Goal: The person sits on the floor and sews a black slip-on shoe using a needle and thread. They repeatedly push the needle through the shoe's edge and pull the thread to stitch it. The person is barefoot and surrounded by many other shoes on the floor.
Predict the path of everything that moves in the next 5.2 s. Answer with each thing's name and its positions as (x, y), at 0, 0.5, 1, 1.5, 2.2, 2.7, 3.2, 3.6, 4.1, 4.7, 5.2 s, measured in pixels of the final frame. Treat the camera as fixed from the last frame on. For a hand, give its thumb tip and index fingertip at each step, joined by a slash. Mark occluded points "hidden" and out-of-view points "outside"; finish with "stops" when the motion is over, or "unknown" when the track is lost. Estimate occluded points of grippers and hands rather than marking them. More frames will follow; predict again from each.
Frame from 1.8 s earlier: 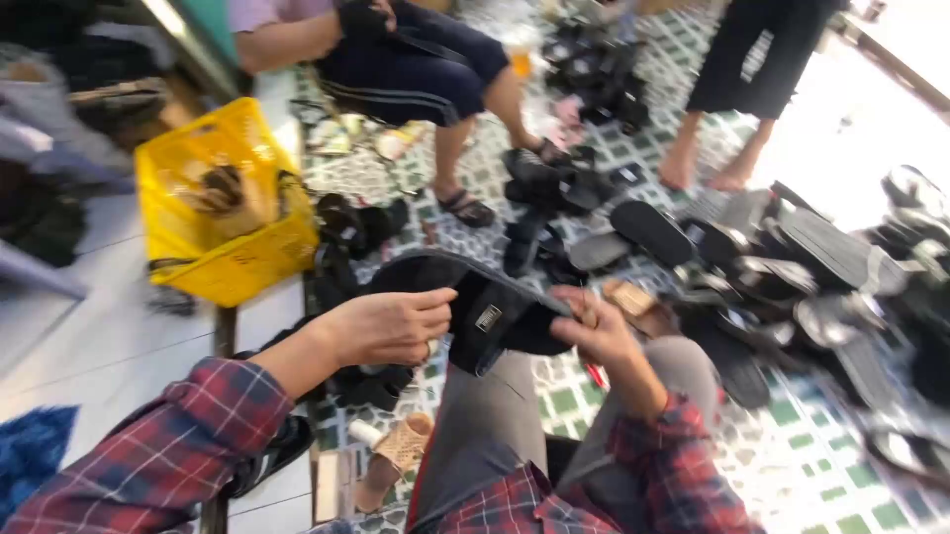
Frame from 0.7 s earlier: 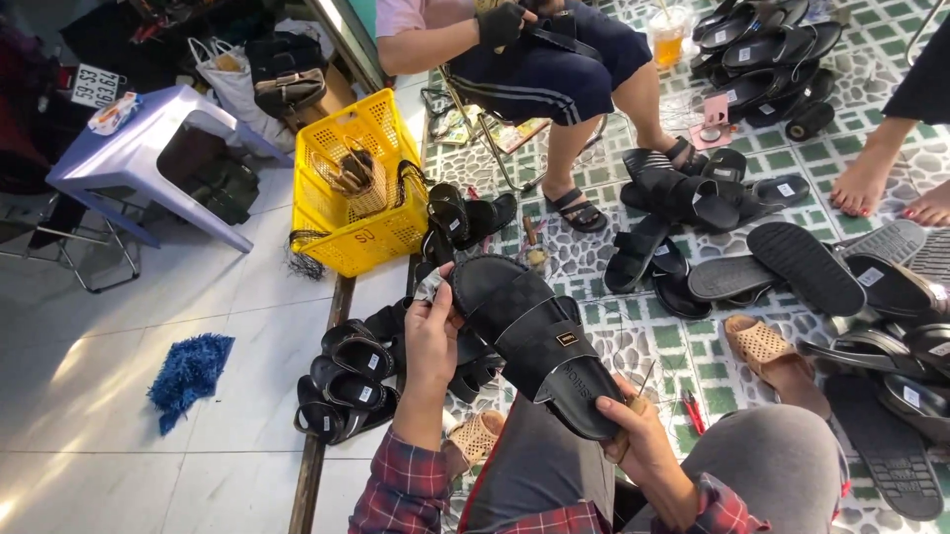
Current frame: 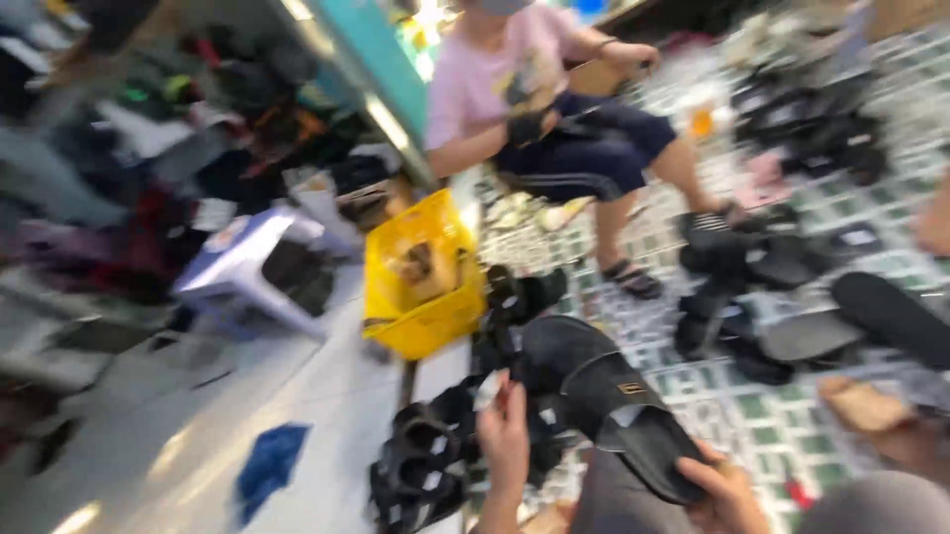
black slide sandal: (612, 406) (625, 366) (821, 343) outside outside (717, 525) outside (714, 496) (750, 533) stops
wooden-handled stitching awl: hidden hidden hidden (817, 513) (766, 527) (772, 481) (790, 483) (799, 506) outside outside (804, 526)
right hand: (680, 465)/(675, 439) (699, 452)/(698, 432) (869, 445)/(882, 405) (797, 528)/(782, 505) (723, 514)/(740, 469) (732, 486)/(731, 439) (745, 480)/(755, 440) outside/(829, 506) outside/(793, 527) outside/(798, 526) outside/(790, 514)

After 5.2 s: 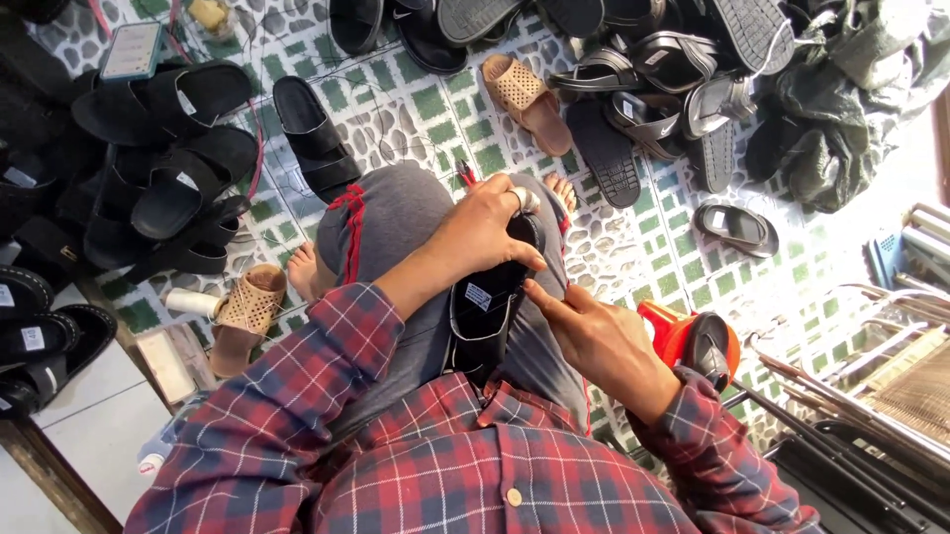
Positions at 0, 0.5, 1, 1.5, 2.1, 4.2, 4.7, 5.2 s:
wooden-handled stitching awl: (534, 291) (526, 290) (517, 293) (525, 293) (551, 301) hidden (545, 306) (539, 300)
thin black thread: hidden hidden hidden hidden (525, 294) hidden hidden (486, 253)
left hand: (541, 269)/(537, 213) (536, 271)/(531, 210) (481, 326)/(461, 327) (495, 312)/(504, 298) (493, 291)/(496, 266) (480, 294)/(482, 288) (463, 243)/(471, 252) (501, 138)/(507, 158)
right hand: (552, 315)/(523, 284) (532, 311)/(513, 286) (527, 312)/(510, 291) (529, 310)/(514, 291) (568, 322)/(543, 297) (751, 264)/(768, 281) (512, 300)/(518, 300) (500, 305)/(506, 308)

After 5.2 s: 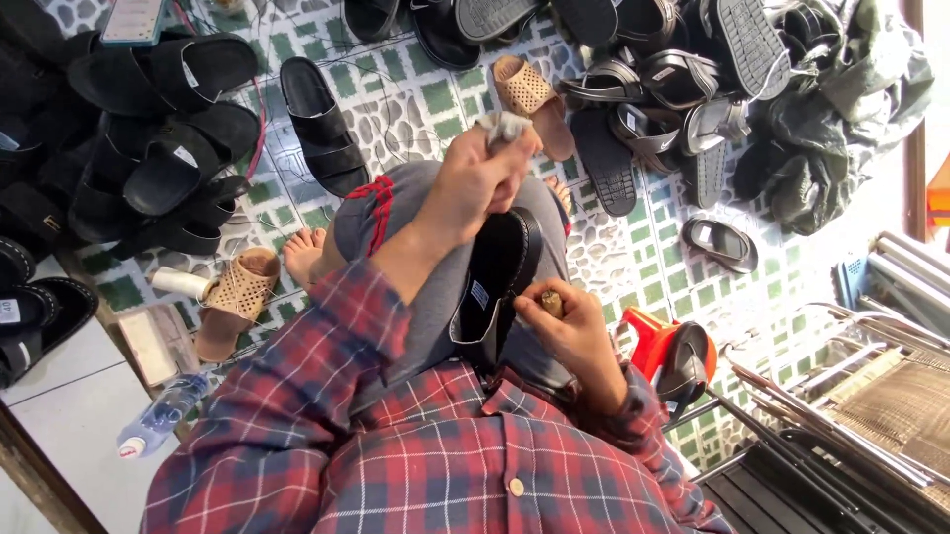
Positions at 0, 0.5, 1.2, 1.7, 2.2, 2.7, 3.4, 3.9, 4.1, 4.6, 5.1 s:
wooden-handled stitching awl: (551, 301) (544, 296) (535, 288) (534, 285) (530, 283) (532, 291) (587, 321) (562, 331) (540, 339) (528, 306) (760, 248)
thin black thread: (506, 252) hidden hidden hidden hidden hidden (550, 307) (523, 319) (513, 324) (506, 291) (516, 280)
left hand: (535, 141)/(538, 161) (243, 105)/(255, 121) (541, 264)/(509, 228) (547, 262)/(519, 222) (527, 270)/(509, 241) (518, 309)/(522, 306) (516, 284)/(505, 279) (514, 307)/(492, 306) (519, 307)/(495, 309) (505, 282)/(490, 300) (491, 278)/(490, 279)
right hand: (513, 304)/(518, 307) (557, 325)/(553, 290) (544, 315)/(529, 285) (553, 318)/(531, 286) (536, 307)/(525, 285) (541, 310)/(528, 289) (607, 346)/(586, 321) (525, 326)/(530, 315) (512, 341)/(520, 333) (542, 332)/(530, 318) (779, 266)/(760, 258)

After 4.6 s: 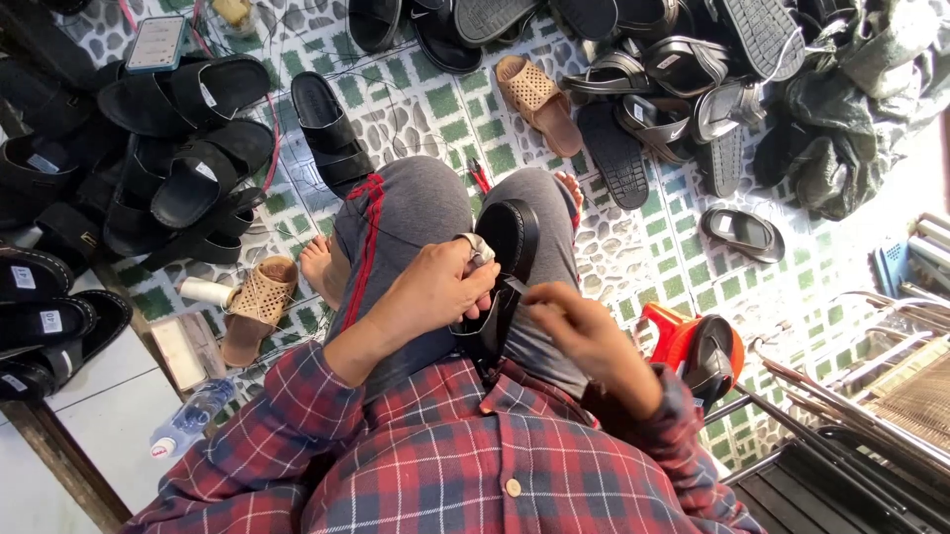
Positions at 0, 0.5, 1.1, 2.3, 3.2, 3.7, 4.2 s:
wooden-handled stitching awl: (528, 294) (770, 225) (553, 289) (531, 272) (530, 260) (527, 265) (531, 267)
thin black thread: (505, 279) (513, 267) (524, 250) (448, 244) hidden hidden hidden
left hand: (501, 268)/(488, 287) (489, 267)/(488, 267) (484, 177)/(490, 189) (389, 156)/(381, 135) (541, 239)/(512, 213) (496, 284)/(471, 286) (500, 272)/(492, 274)
right hand: (543, 319)/(532, 306) (791, 243)/(771, 236) (522, 286)/(527, 286) (542, 301)/(526, 268) (545, 288)/(526, 264) stops

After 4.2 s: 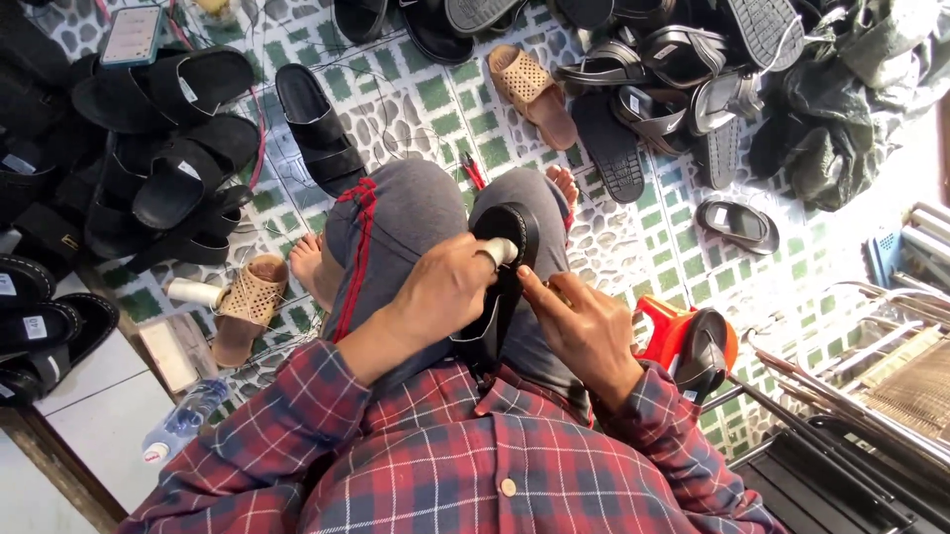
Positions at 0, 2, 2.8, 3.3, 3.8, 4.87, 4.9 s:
wooden-handled stitching awl: (524, 273) (865, 282) (537, 294) (557, 288) (523, 273) (522, 262) (519, 259)
left hand: (493, 277)/(484, 280) (475, 265)/(477, 259) (472, 185)/(475, 212) (518, 206)/(527, 218) (231, 100)/(202, 85) (525, 237)/(492, 209) (525, 236)/(491, 209)
right hand: (537, 295)/(522, 274) (912, 257)/(880, 237) (506, 289)/(510, 289) (516, 292)/(519, 292) (530, 303)/(522, 266) (539, 285)/(516, 260) (537, 285)/(514, 259)

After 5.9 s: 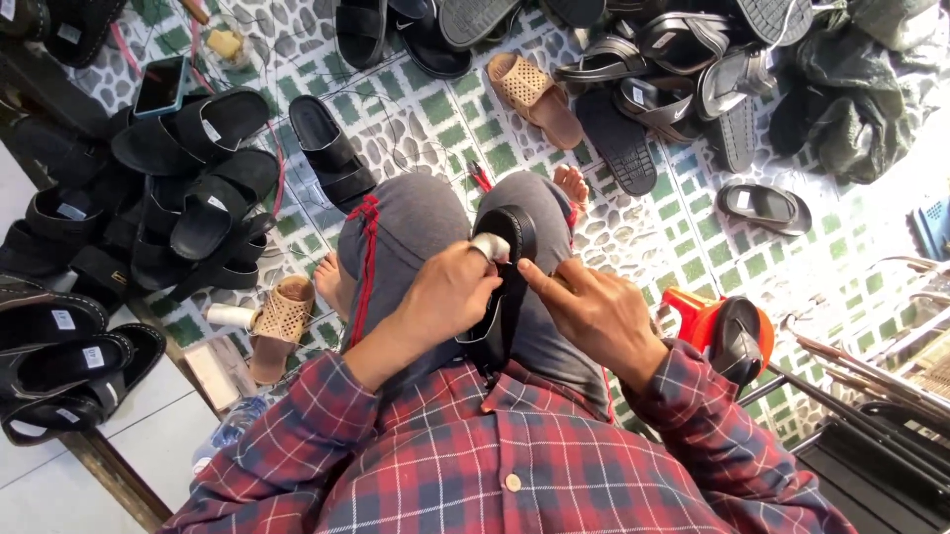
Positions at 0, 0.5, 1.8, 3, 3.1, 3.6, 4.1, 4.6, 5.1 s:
wooden-handled stitching awl: (527, 268) (584, 299) (531, 295) (920, 226) (878, 231) (537, 275) (553, 271) (629, 261) (545, 279)
thin black thread: hidden (543, 281) (500, 278) hidden hidden (505, 263) (514, 228) (468, 236) (430, 242)
left hand: (502, 282)/(495, 274) (496, 263)/(493, 261) (494, 271)/(489, 288) (478, 269)/(481, 254) (479, 267)/(488, 246) (497, 282)/(486, 279) (509, 119)/(521, 137) (410, 217)/(426, 215) (237, 167)/(225, 163)
right hand: (553, 287)/(522, 268) (583, 318)/(568, 284) (533, 310)/(528, 296) outside/(940, 164) (877, 206)/(866, 167) (520, 276)/(527, 272) (515, 276)/(522, 279) (621, 273)/(593, 250) (552, 310)/(542, 271)

